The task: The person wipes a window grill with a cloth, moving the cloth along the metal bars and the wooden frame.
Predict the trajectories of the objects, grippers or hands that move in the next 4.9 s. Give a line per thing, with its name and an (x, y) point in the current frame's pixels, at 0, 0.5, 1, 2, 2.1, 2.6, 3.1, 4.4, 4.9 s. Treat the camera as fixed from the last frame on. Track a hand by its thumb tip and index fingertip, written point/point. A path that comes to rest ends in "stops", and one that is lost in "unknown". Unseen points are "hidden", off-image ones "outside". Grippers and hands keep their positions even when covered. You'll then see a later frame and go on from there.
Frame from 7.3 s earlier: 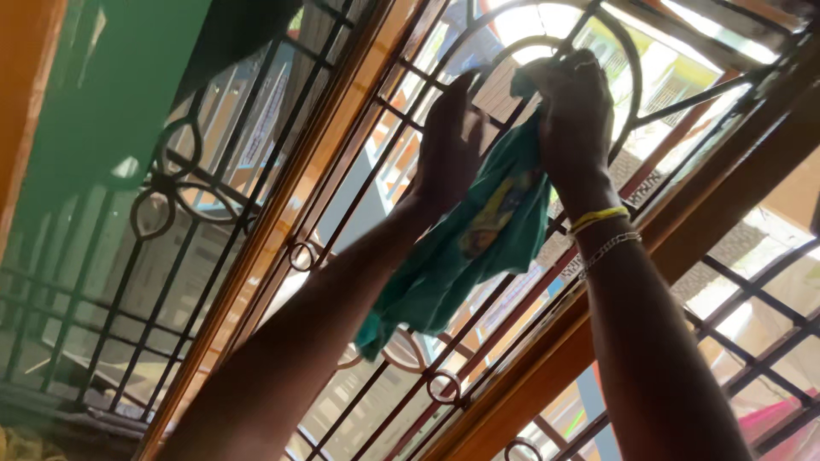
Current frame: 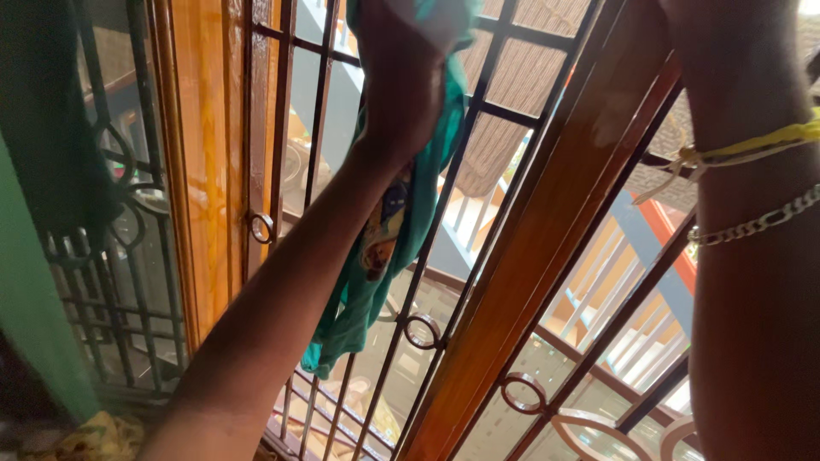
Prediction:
teal printed cloth: (397, 224) (308, 235) (316, 245) (351, 216) (352, 217) (344, 239) (308, 189) (270, 194) (275, 186)
left hand: (441, 50)/(447, 37) (373, 98)/(365, 101) (409, 30)/(416, 27) (421, 27)/(435, 4) (416, 24)/outside (347, 66)/(364, 33) (358, 11)/(353, 36) (327, 13)/(332, 7) (247, 5)/(259, 11)

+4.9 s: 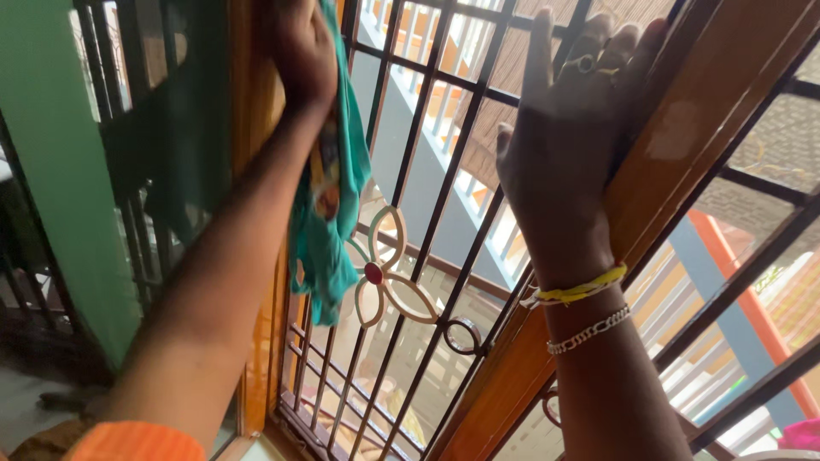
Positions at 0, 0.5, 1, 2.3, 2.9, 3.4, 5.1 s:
teal printed cloth: (331, 179) (324, 186) (310, 203) (328, 219) (328, 261) (335, 273) (366, 266)
left hand: (319, 5)/(328, 11) (354, 34)/(354, 47) (351, 26)/(351, 47) (388, 43)/(385, 63) (394, 56)/(408, 71) (413, 89)/(414, 103) (462, 96)/(471, 83)
right hand: (508, 118)/(564, 25) (504, 122)/(563, 34) (498, 120)/(564, 28) (478, 127)/(547, 34) (526, 138)/(549, 83) (571, 90)/(574, 97) unknown

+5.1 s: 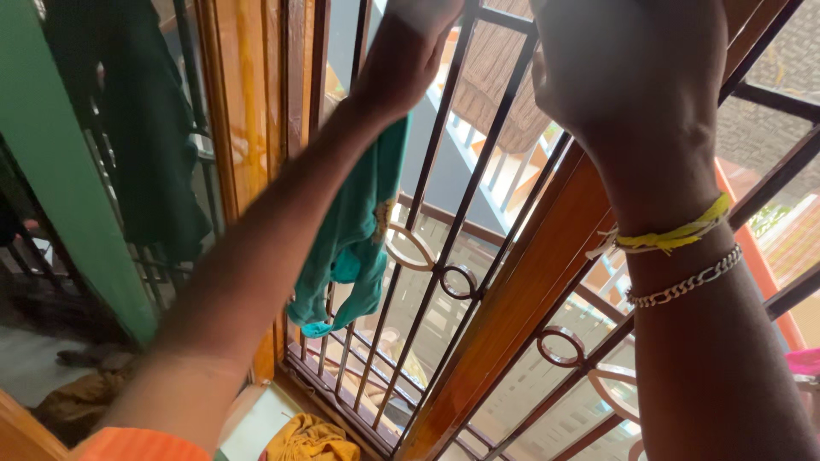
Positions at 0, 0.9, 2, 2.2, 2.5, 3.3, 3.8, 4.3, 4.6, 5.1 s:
teal printed cloth: (359, 218) (393, 263) (427, 299) (418, 325) (412, 312) (379, 346) (391, 216) (442, 257) (400, 268) (390, 258)
left hand: (454, 27)/(464, 12) (489, 49)/(513, 32) (580, 106)/(563, 64) (542, 155)/(543, 123) (475, 128)/(465, 105) (493, 118)/(441, 53) (501, 88)/(500, 65) (525, 55)/(496, 39) (525, 39)/(503, 25) (519, 30)/(492, 29)

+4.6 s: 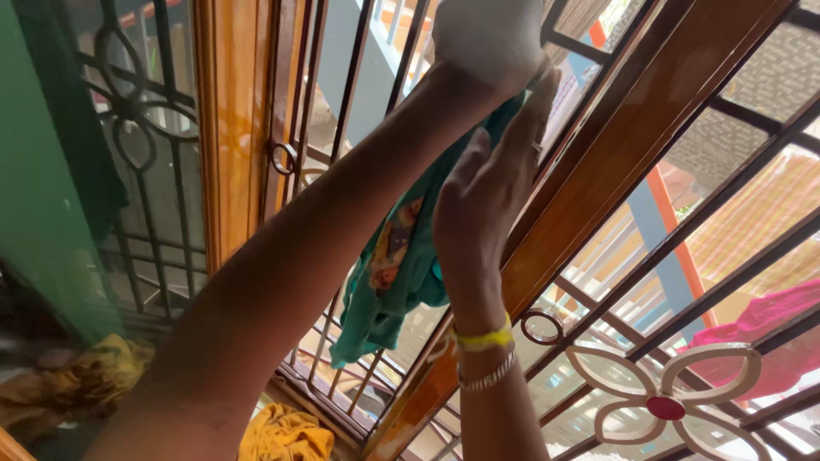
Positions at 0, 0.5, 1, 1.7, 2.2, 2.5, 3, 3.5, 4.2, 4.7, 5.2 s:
teal printed cloth: (400, 250) (396, 239) (395, 245) (391, 249) (421, 254) (384, 243) (366, 282) (376, 264) (404, 215) (413, 210) (409, 192)
left hand: (534, 34)/(514, 18) (533, 25)/(507, 22) (466, 21)/(446, 30) outside (476, 3)/outside outside outside outside outside outside outside
right hand: (489, 146)/(543, 90) (486, 55)/(528, 53) (514, 88)/(541, 84) (501, 95)/(515, 82) (493, 151)/(507, 121) (436, 177)/(477, 133) (443, 172)/(445, 161) (436, 188)/(457, 139) (454, 162)/(496, 122) (506, 112)/(506, 102) (489, 128)/(500, 118)

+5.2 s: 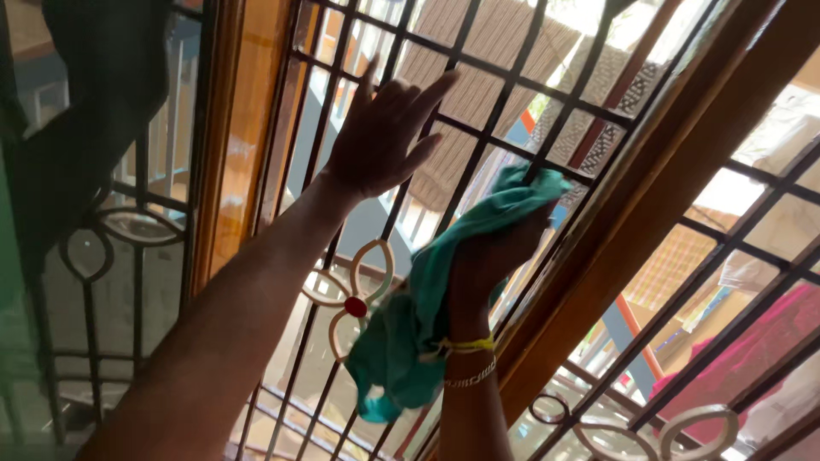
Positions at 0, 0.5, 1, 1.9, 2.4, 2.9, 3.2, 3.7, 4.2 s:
teal printed cloth: (423, 295) (380, 295) (365, 350) (394, 296) (363, 337) (365, 267) (342, 329) (330, 344) (314, 373)
left hand: (440, 127)/(453, 76) (420, 123)/(423, 67) (383, 88)/(375, 33) (382, 77)/(377, 92) (383, 78)/(373, 94) (379, 86)/(371, 99) (380, 81)/(374, 96) (380, 81)/(374, 98) (381, 82)/(370, 104)
right hand: (494, 234)/(502, 224) (452, 193)/(471, 177) (430, 240)/(426, 247) (426, 222)/(418, 233) (415, 219)/(404, 231) (430, 145)/(413, 156) (404, 215)/(391, 221) (395, 225)/(388, 223) (318, 313)/(343, 285)

